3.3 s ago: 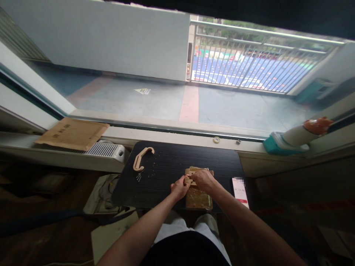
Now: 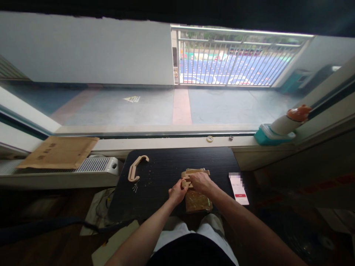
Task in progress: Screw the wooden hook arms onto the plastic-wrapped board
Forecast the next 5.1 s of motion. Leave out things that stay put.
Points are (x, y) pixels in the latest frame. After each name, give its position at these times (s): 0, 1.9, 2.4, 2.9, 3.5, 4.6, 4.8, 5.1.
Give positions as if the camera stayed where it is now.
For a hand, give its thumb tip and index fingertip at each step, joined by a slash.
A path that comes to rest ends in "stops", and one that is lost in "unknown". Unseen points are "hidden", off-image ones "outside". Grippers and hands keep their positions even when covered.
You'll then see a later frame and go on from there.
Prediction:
plastic-wrapped board: (198, 195) (198, 195) hidden hidden (205, 187) (169, 134) (160, 126) (166, 131)
wooden hook arm: (189, 185) (187, 184) hidden hidden (194, 182) (155, 154) (153, 150) (157, 154)
wooden hook arm: (189, 175) (189, 175) (189, 175) (189, 175) (189, 175) (172, 148) (171, 143) (174, 147)
black-handled screwdriver: hidden hidden hidden (196, 181) (203, 177) (205, 148) (200, 158) (193, 166)
left hand: (187, 186)/(185, 181) (192, 192)/(191, 185) unknown

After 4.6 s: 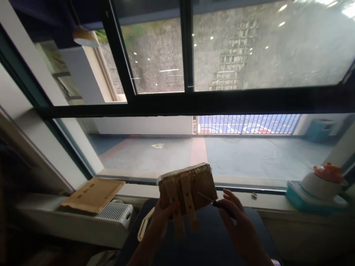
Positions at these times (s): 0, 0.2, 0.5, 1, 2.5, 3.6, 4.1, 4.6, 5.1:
plastic-wrapped board: (187, 191) (181, 184) (184, 188) (184, 191) (189, 177) (185, 168) (184, 173) (183, 176) (184, 175)
wooden hook arm: (174, 206) (173, 202) (176, 207) (179, 217) (183, 203) (177, 195) (178, 202) (178, 210) (178, 208)
wooden hook arm: (189, 201) (187, 196) (190, 201) (192, 208) (196, 196) (191, 187) (192, 191) (192, 196) (193, 196)
black-handled screwdriver: (219, 205) (214, 217) (207, 226) (206, 235) (210, 220) hidden (208, 220) (207, 223) (210, 222)
left hand: (180, 202)/(177, 195) (176, 198)/(168, 189) (180, 202)/(170, 192) (181, 208)/(169, 194) (184, 195)/(173, 181) (178, 183)/(170, 173) (179, 189)/(170, 179) (178, 194)/(167, 183) (179, 194)/(169, 184)
right hand: (221, 209)/(217, 203) (216, 223)/(212, 214) (211, 234)/(204, 220) (211, 243)/(203, 227) (212, 222)/(206, 210) unknown

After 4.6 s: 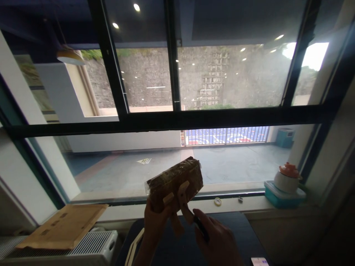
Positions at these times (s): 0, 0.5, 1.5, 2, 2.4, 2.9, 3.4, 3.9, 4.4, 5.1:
plastic-wrapped board: (175, 185) (176, 185) (175, 185) (175, 186) (176, 186) (176, 187) (176, 187) (202, 246) (203, 254) (202, 250)
wooden hook arm: (173, 214) (172, 214) (172, 210) (174, 212) (174, 212) (174, 213) (176, 213) (197, 255) (189, 259) (189, 254)
wooden hook arm: (185, 202) (185, 204) (183, 199) (184, 202) (184, 201) (184, 202) (185, 203) (205, 248) (199, 256) (199, 257)
left hand: (172, 202)/(161, 194) (173, 202)/(163, 195) (173, 199)/(162, 192) (173, 201)/(163, 194) (174, 202)/(164, 195) (175, 202)/(165, 196) (176, 203)/(165, 196) (197, 247)/(196, 253) (187, 265)/(187, 262) outside
right hand: (199, 225)/(192, 213) (199, 224)/(193, 216) (199, 220)/(189, 211) (198, 220)/(191, 211) (199, 221)/(189, 213) (203, 223)/(194, 210) (200, 218)/(194, 212) (201, 251)/(204, 253) (197, 263)/(199, 262) (201, 264)/(202, 264)

